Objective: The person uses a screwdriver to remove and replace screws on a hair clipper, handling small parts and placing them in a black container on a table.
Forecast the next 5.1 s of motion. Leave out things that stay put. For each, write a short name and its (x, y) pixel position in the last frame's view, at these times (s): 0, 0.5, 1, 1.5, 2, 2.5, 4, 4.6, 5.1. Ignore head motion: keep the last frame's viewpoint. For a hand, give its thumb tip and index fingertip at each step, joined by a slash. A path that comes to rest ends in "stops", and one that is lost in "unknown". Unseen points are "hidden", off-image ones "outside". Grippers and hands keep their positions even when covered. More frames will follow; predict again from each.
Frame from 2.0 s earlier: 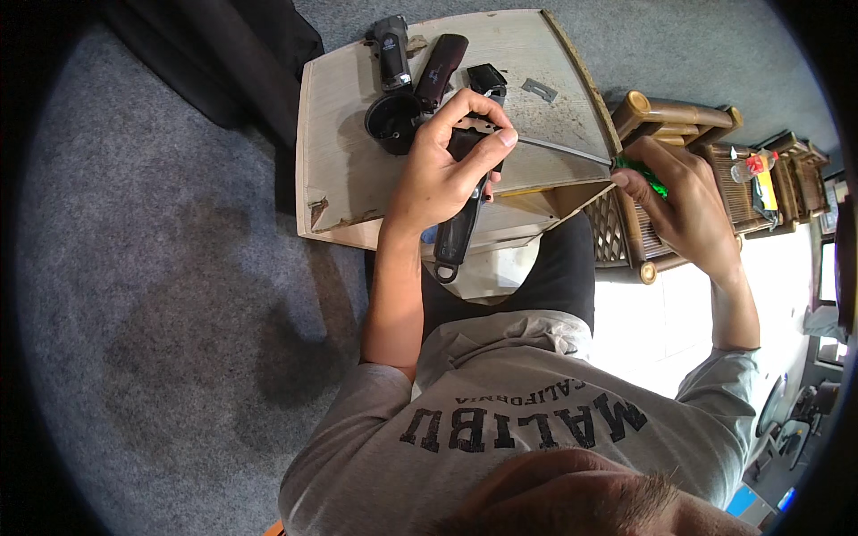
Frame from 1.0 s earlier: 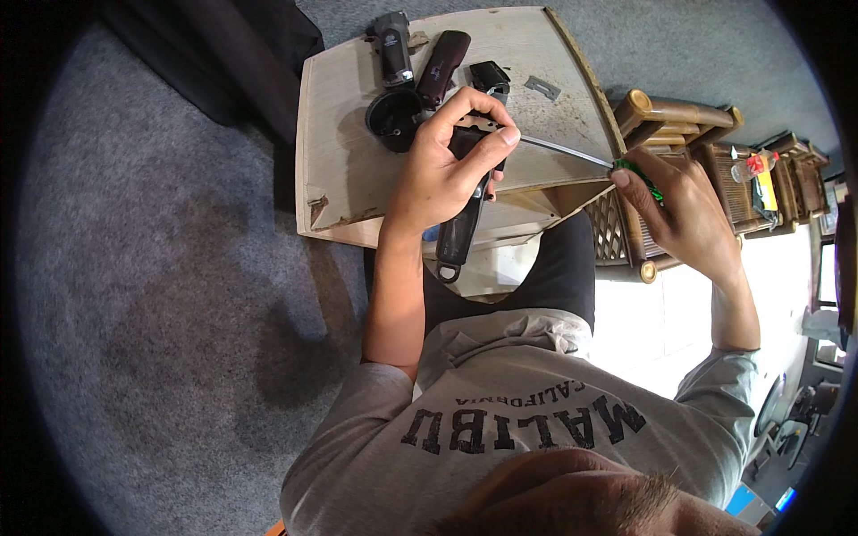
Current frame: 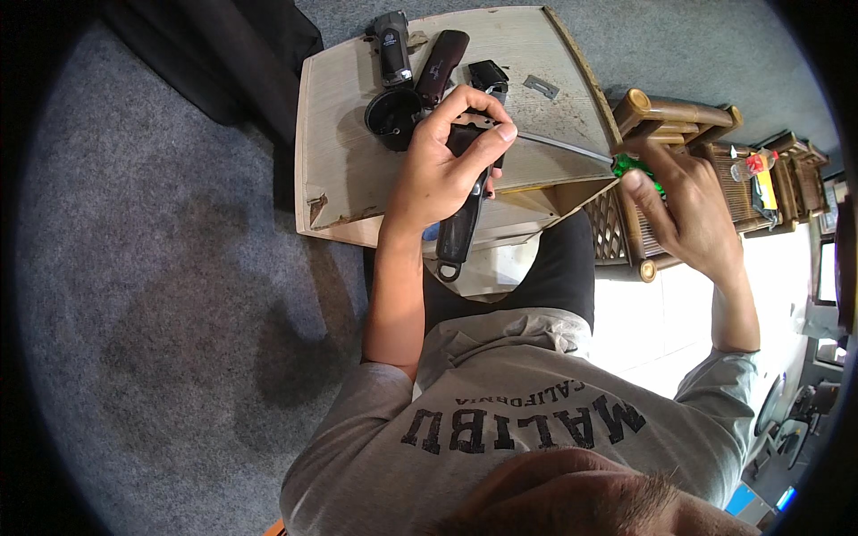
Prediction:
green-handled screwdriver: (615, 161) (615, 160) (614, 160) (615, 157) (614, 160) (615, 156) (613, 162) (604, 78) (540, 54)
left hand: (515, 133)/(505, 130) (514, 133)/(504, 129) (513, 132)/(503, 129) (513, 130)/(503, 127) (513, 132)/(504, 128) (514, 132)/(504, 128) (508, 128)/(501, 124) (503, 120)/(492, 116) (512, 134)/(499, 118)
right hand: (622, 178)/(639, 161) (620, 175)/(639, 160) (617, 177)/(632, 162) (620, 175)/(640, 158) (616, 175)/(637, 162) (616, 170)/(635, 153) (610, 178)/(634, 160) (603, 92)/(609, 77) (549, 68)/(554, 50)

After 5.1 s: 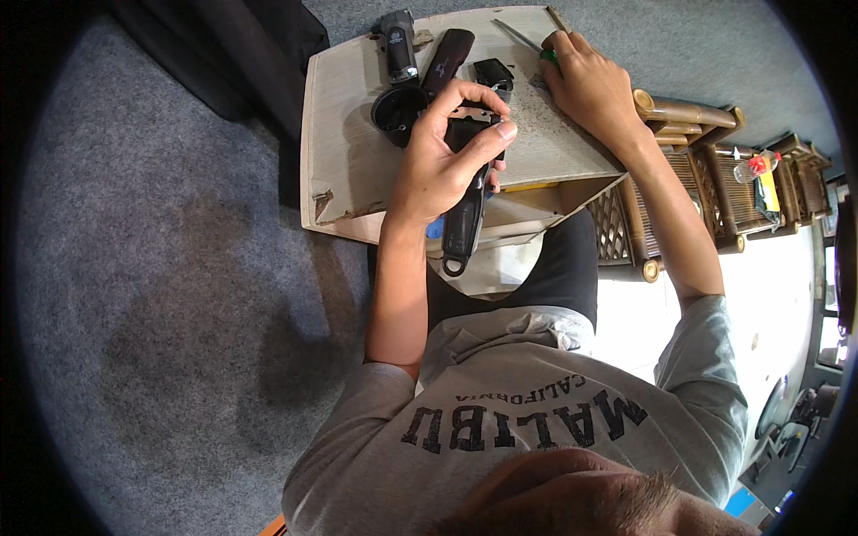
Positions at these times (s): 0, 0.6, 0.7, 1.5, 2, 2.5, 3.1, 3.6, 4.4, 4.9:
left hand: (517, 131)/(504, 115) (450, 90)/(472, 86) (454, 94)/(472, 90) (457, 109)/(476, 97) (451, 106)/(474, 96) (488, 106)/(498, 104) (507, 121)/(505, 115) (498, 106)/(489, 97) (484, 107)/(477, 89) (478, 103)/(471, 90)
right hand: (553, 66)/(557, 48) (497, 136)/(500, 116) (498, 137)/(499, 119) (511, 134)/(508, 116) (507, 132)/(509, 112) (510, 138)/(512, 127) (520, 139)/(525, 120) (520, 136)/(529, 123) (504, 137)/(511, 126) (507, 159)/(510, 138)

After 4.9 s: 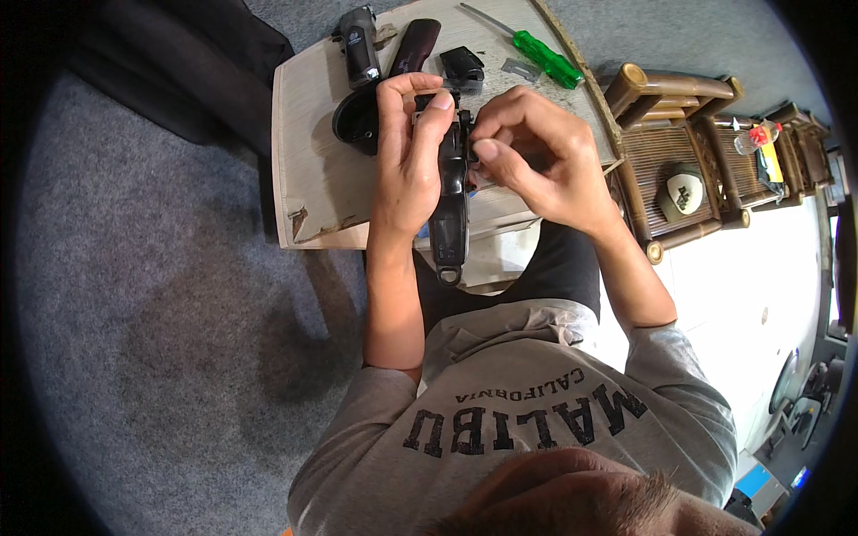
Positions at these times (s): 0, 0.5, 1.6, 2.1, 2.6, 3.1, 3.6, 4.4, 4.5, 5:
green-handled screwdriver: (520, 39) (520, 39) (520, 39) (521, 39) (561, 39) (603, 145) (595, 146) (594, 143) (597, 143) (604, 123)
left hand: (443, 100)/(436, 85) (444, 103)/(440, 88) (466, 108)/(471, 100) (462, 107)/(465, 100) (471, 104)/(470, 99) (481, 94)/(482, 95) (477, 95)/(478, 97) (475, 98)/(478, 97) (477, 100)/(479, 99) (488, 88)/(490, 98)
right hand: (480, 158)/(481, 134) (482, 131)/(478, 119) (483, 136)/(493, 117) (543, 56)/(553, 42) (584, 66)/(587, 52) (616, 159)/(611, 146) (607, 158)/(606, 147) (608, 155)/(604, 143) (610, 160)/(608, 140) (618, 145)/(630, 121)

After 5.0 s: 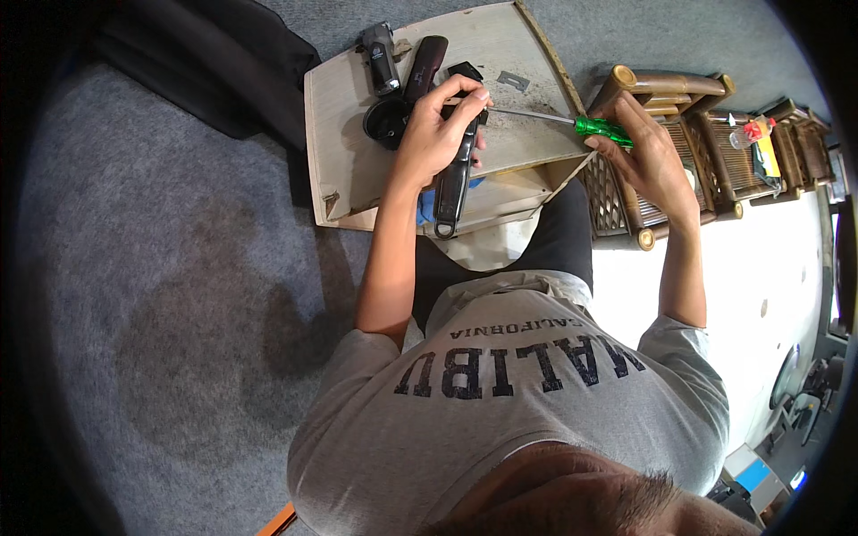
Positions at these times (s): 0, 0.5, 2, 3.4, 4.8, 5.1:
black hair clipper: (457, 163) (468, 141) (469, 128) (468, 162) stops
green-handled screwdriver: (578, 123) (590, 114) (520, 69) (490, 83) (502, 79) (491, 88)
left hand: (486, 98)/(488, 106) (513, 82)/(512, 86) (485, 63)/(493, 62) (462, 87)/(473, 87) stops
right hand: (590, 141)/(602, 121) (598, 129)/(610, 113) (500, 87)/(511, 76) (483, 106)/(490, 106) (490, 105)/(493, 98) (479, 113)/(483, 107)

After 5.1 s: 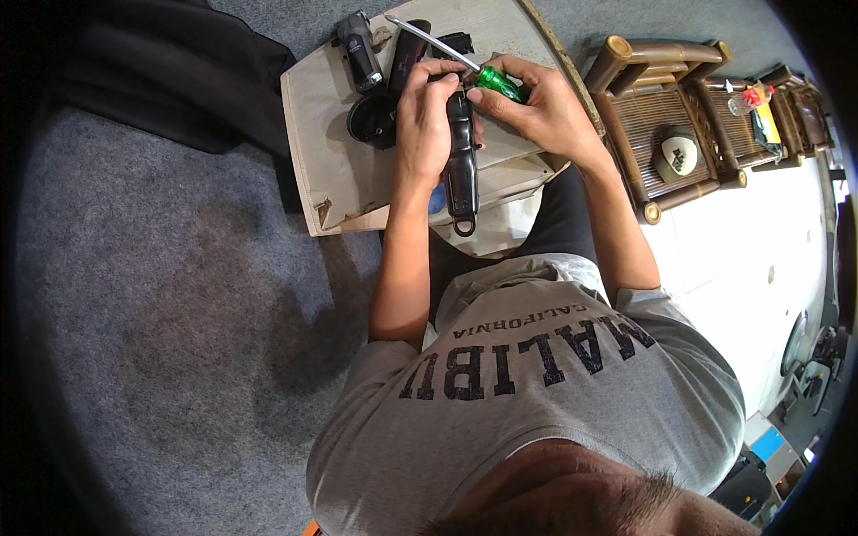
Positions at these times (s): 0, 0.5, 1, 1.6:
green-handled screwdriver: (483, 72) (511, 67) (575, 113) (575, 111)
left hand: (445, 78)/(463, 71) (455, 73)/(459, 72) (463, 74)/(463, 72) (466, 77)/(468, 75)
right hand: (472, 100)/(476, 93) (516, 83)/(510, 63) (583, 127)/(574, 112) (579, 123)/(576, 106)

